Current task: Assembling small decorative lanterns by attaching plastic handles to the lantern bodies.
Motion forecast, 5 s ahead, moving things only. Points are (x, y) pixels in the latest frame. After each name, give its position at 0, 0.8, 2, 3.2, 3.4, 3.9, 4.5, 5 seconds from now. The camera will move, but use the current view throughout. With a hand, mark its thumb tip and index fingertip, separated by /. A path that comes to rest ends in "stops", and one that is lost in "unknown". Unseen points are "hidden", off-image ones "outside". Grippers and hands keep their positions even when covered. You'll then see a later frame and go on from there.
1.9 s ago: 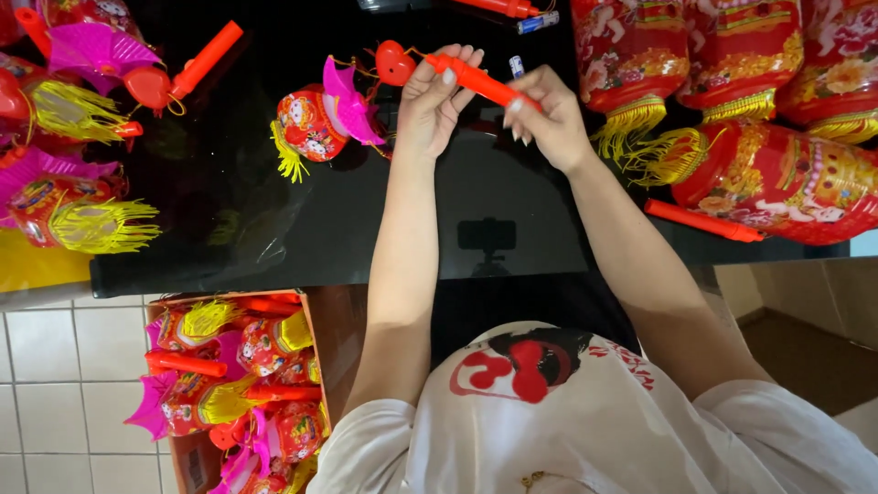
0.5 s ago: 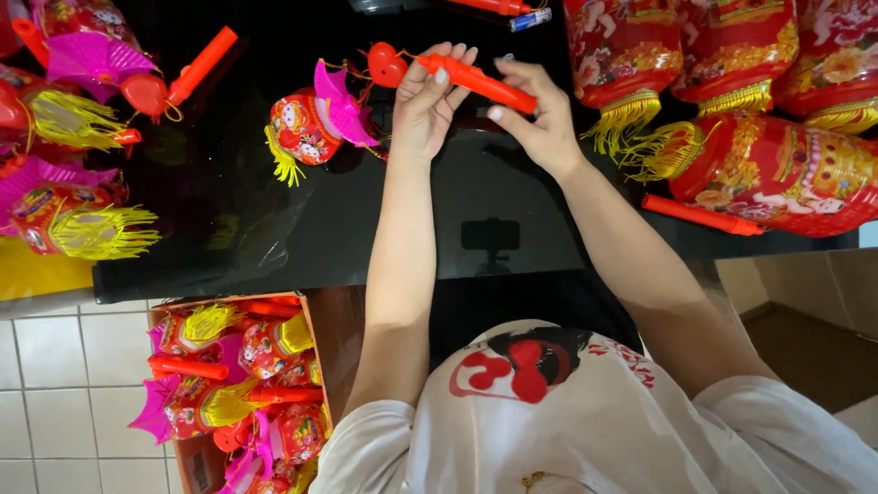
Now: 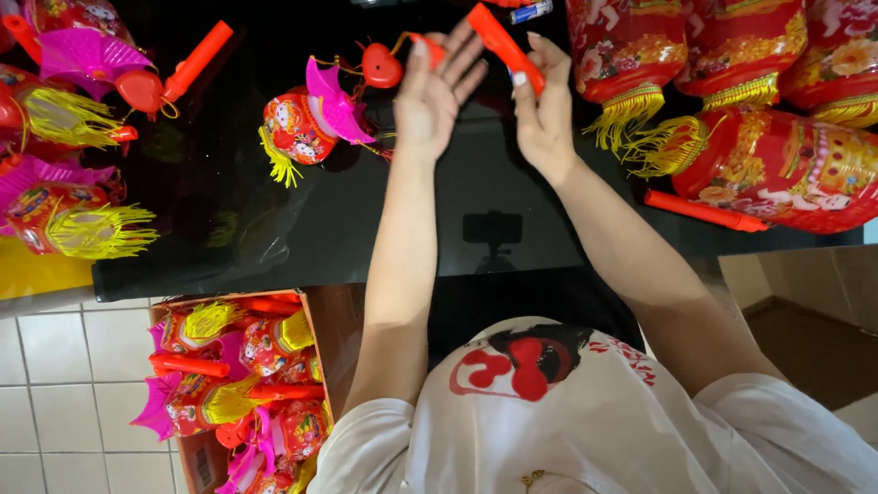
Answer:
red plastic handle tube: (505, 48) (473, 87) (473, 94) (452, 81) (453, 82) (459, 82) (473, 92) (474, 89)
blue and white battery: (508, 57) (508, 59) (523, 71) hidden hidden hidden hidden hidden
blue and white battery: (531, 11) (531, 11) (531, 11) (508, 40) (496, 42) (484, 49) (505, 76) (509, 70)
red plastic handle of large lantern: (505, 1) (505, 1) (505, 1) (478, 1) (441, 24) (451, 25) stops
left hand: (422, 48)/(446, 44) (458, 88)/(453, 91) (457, 66)/(452, 83) (439, 58)/(441, 77) (440, 58)/(443, 73) (445, 58)/(444, 74) (458, 65)/(452, 81) (457, 64)/(450, 82)
right hand: (519, 76)/(523, 43) (511, 72)/(517, 60) (513, 83)/(529, 61) (520, 49)/(512, 24) (501, 47)/(493, 32) (502, 51)/(498, 36) (499, 75)/(494, 57) (501, 63)/(503, 38)

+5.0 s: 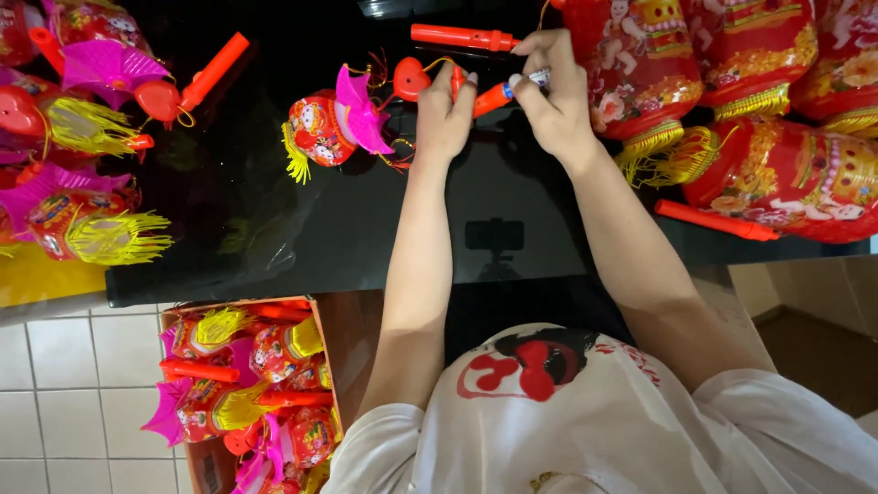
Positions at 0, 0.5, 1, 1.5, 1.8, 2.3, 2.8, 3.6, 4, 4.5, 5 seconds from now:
small red lantern with pink roof and yellow tassel: (331, 125) (331, 125) (331, 125) (331, 125) (331, 125) (331, 125) (331, 125) (331, 125) (352, 124) (547, 227) (459, 90)
red plastic handle tube: (488, 100) (478, 74) (469, 92) (473, 75) (480, 82) (480, 80) (486, 100) (477, 105) (491, 97) (580, 129) (544, 77)
blue and white battery: (525, 84) (489, 46) (442, 71) hidden hidden hidden hidden hidden hidden hidden hidden
left hand: (472, 76)/(464, 94) (451, 63)/(467, 80) (422, 57)/(435, 32) (449, 61)/(455, 36) (452, 69)/(458, 40) (450, 68)/(456, 40) (451, 72)/(459, 46) (448, 80)/(458, 53) (455, 132)/(477, 66) (445, 262)/(442, 122) (437, 105)/(440, 67)
right hand: (517, 76)/(520, 52) (472, 104)/(485, 58) (473, 103)/(476, 80) (496, 78)/(489, 94) (477, 103)/(499, 88) (482, 96)/(481, 85) (493, 82)/(474, 73) (480, 101)/(462, 97) (492, 120)/(485, 106) (592, 142)/(552, 116) (564, 53)/(521, 43)

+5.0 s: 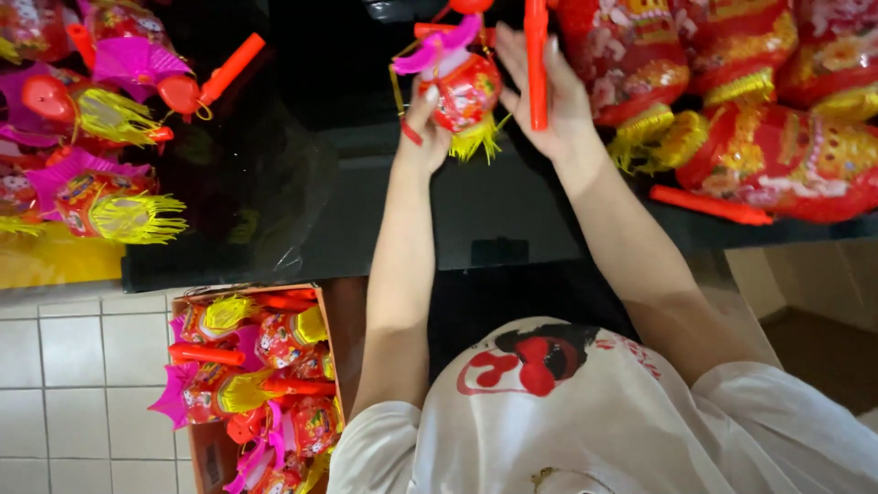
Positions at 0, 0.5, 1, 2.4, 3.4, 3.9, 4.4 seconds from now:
small red lantern with pink roof and yellow tassel: (460, 85) (465, 83) (459, 102) (485, 80) (489, 59) (450, 72) (422, 78)
red plastic handle tube: (536, 66) (513, 86) (510, 91) (539, 80) (542, 72) (514, 91) (527, 83)
left hand: (438, 97)/(442, 64) (453, 89)/(436, 57) (408, 80)/(411, 78) (427, 83)/(433, 71) (463, 92)/(451, 82) (461, 100)/(430, 61) (410, 91)/(419, 68)
right hand: (553, 42)/(515, 36) (478, 112)/(493, 61) (471, 133)/(484, 63) (506, 108)/(504, 65) (499, 89)/(527, 64) (498, 86)/(491, 48) (530, 63)/(504, 67)

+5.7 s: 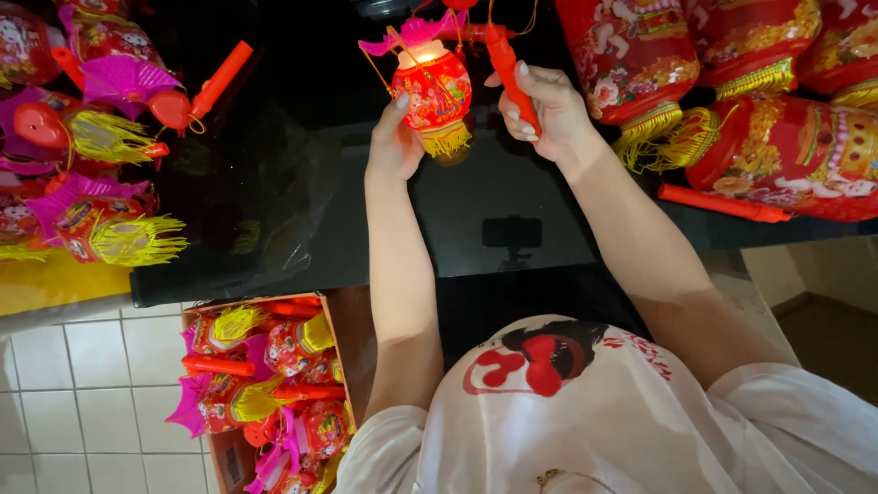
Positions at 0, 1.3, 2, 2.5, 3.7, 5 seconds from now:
small red lantern with pink roof and yellow tassel: (429, 88) (461, 104) (461, 118) (459, 117) (456, 109) (464, 104)
left hand: (405, 100)/(424, 80) (441, 127)/(460, 98) (440, 142)/(467, 121) (441, 142)/(466, 121) (444, 124)/(455, 95) (446, 122)/(453, 93)
right hand: (519, 67)/(489, 87) (529, 57)/(498, 78) (522, 72)/(492, 94) (517, 70)/(494, 96) (508, 68)/(491, 66) (519, 78)/(502, 82)

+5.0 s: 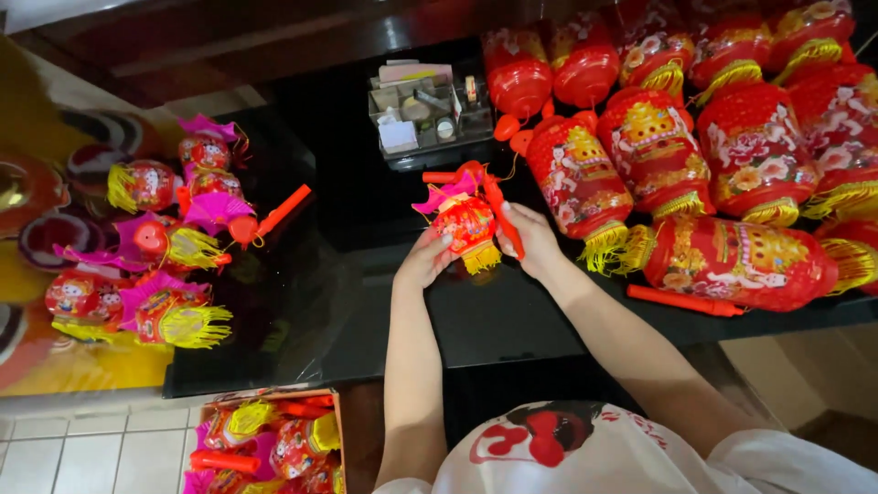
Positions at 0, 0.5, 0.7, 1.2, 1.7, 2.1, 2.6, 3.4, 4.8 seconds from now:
small red lantern with pink roof and yellow tassel: (462, 221) (471, 268) (482, 290) (474, 300) (453, 255) (448, 218) (377, 178) stops
red plastic handle tube: (503, 220) (512, 254) (517, 267) (527, 268) (505, 225) (502, 208) (493, 221) (461, 206) (464, 207)
left hand: (452, 239)/(458, 220) (474, 289)/(468, 239) (473, 311)/(481, 287) (462, 327)/(460, 276) (444, 252)/(445, 249) (442, 224)/(407, 218) (487, 187)/(482, 186) (440, 192)/(449, 185) (439, 195)/(449, 186)
right hand: (506, 208)/(494, 211) (514, 253)/(504, 237) (532, 277)/(506, 279) (528, 277)/(509, 254) (508, 208)/(491, 206) (502, 193)/(487, 200) (493, 208)/(486, 214) (489, 212)/(483, 219) (485, 213)/(483, 221)

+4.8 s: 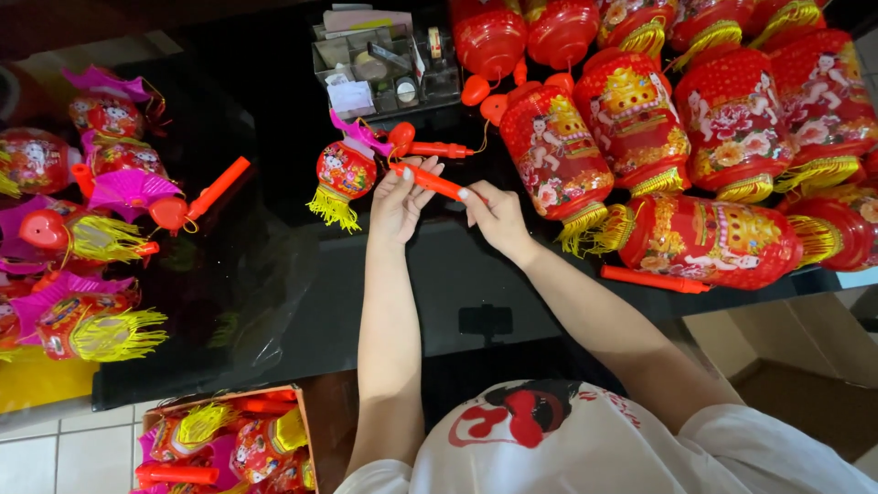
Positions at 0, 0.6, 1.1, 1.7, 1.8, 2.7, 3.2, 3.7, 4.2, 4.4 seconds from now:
red plastic handle tube: (439, 184) (447, 180) (447, 181) (437, 196) (441, 205) (445, 146) (443, 189) (450, 176) (461, 173) (467, 169)
blue and white battery: hidden hidden hidden (411, 177) (417, 182) (433, 196) (429, 180) (436, 177) (448, 168) (457, 165)
left hand: (410, 171)/(420, 159) (414, 167)/(423, 156) (409, 165)/(419, 154) (398, 161)/(411, 156) (400, 159)/(415, 156) (425, 157)/(438, 169) (413, 164)/(430, 160) (417, 161)/(435, 154) (403, 161)/(423, 156) (385, 162)/(402, 155)
right hand: (463, 192)/(461, 201) (465, 189)/(461, 179) (467, 187)/(464, 181) (455, 209)/(450, 198) (450, 216)/(451, 198) (447, 160)/(457, 124) (428, 195)/(434, 174) (440, 184)/(447, 171) (447, 176)/(455, 166) (453, 174)/(462, 163)

